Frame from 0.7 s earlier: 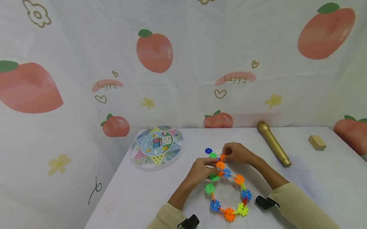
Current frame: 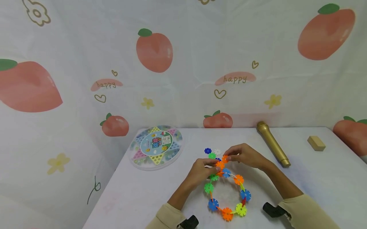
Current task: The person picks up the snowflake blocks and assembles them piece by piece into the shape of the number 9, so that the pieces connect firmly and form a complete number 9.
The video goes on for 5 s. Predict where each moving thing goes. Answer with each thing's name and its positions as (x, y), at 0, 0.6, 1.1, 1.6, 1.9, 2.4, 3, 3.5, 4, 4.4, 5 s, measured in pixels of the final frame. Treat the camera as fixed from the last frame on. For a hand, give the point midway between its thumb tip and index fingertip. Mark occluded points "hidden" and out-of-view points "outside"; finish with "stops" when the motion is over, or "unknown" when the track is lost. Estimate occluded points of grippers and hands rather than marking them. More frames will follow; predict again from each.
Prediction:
right hand: (225, 159) (226, 159) (226, 160) (226, 161) (226, 162) (224, 162) (222, 162) (223, 160) (220, 153) (217, 151) (216, 151)

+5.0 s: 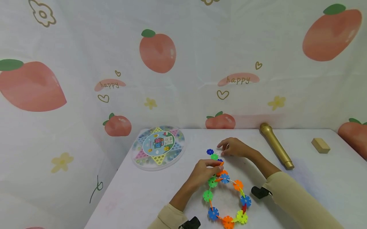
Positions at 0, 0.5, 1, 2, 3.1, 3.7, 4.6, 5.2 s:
white snowflake block: (220, 153) (220, 152) (224, 154) (227, 159) (227, 161) (227, 162) (228, 160) (230, 158)
right hand: (218, 152) (219, 154) (222, 155) (226, 158) (225, 159) (225, 160) (226, 157) (228, 155)

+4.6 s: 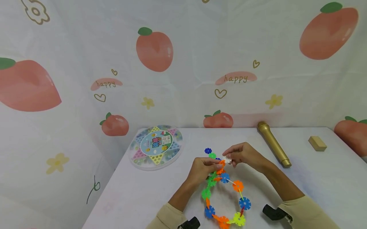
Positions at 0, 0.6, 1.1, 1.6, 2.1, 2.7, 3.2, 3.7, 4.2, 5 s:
white snowflake block: (227, 160) (228, 157) (226, 159) (225, 160) (225, 159) (222, 160) (218, 162) stops
orange snowflake block: (221, 172) (221, 172) (221, 172) (221, 172) (221, 172) (221, 172) (221, 172) (221, 172) (223, 173) (228, 162)
right hand: (225, 156) (226, 154) (225, 156) (223, 158) (222, 157) (221, 157) (221, 164) (220, 174) (222, 175) (228, 164)

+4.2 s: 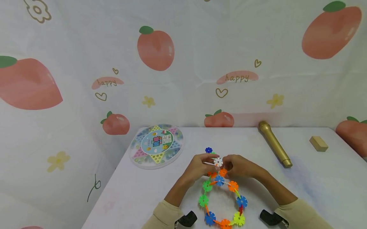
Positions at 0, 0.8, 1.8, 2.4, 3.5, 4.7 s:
orange snowflake block: (223, 172) (229, 162) (226, 159) stops
right hand: (222, 175) (229, 163) (227, 161) (227, 161) (227, 162) (224, 161)

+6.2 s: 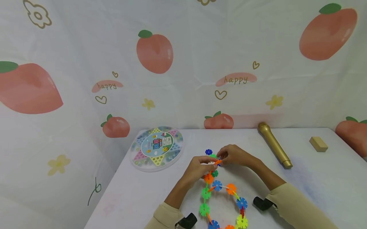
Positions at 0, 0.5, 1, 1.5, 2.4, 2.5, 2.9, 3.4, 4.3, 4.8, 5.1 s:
dark blue snowflake block: (219, 165) (220, 165) (221, 166) (224, 162) (227, 159) (226, 160) (226, 161) (225, 162) (226, 164) (224, 164) (222, 163)
right hand: (217, 162) (217, 163) (219, 165) (223, 162) (225, 158) (225, 158) (225, 160) (223, 162) (222, 164) (221, 162) (220, 160)

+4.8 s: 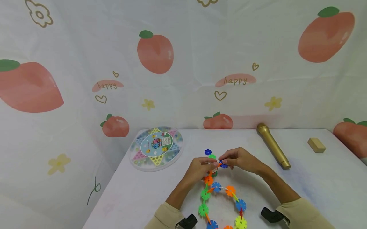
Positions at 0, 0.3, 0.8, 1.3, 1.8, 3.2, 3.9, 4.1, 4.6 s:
dark green snowflake block: (214, 174) (214, 174) (214, 174) (214, 174) (214, 174) (226, 161) stops
right hand: (220, 162) (219, 160) (221, 157) (214, 168) (212, 171) (226, 163) stops

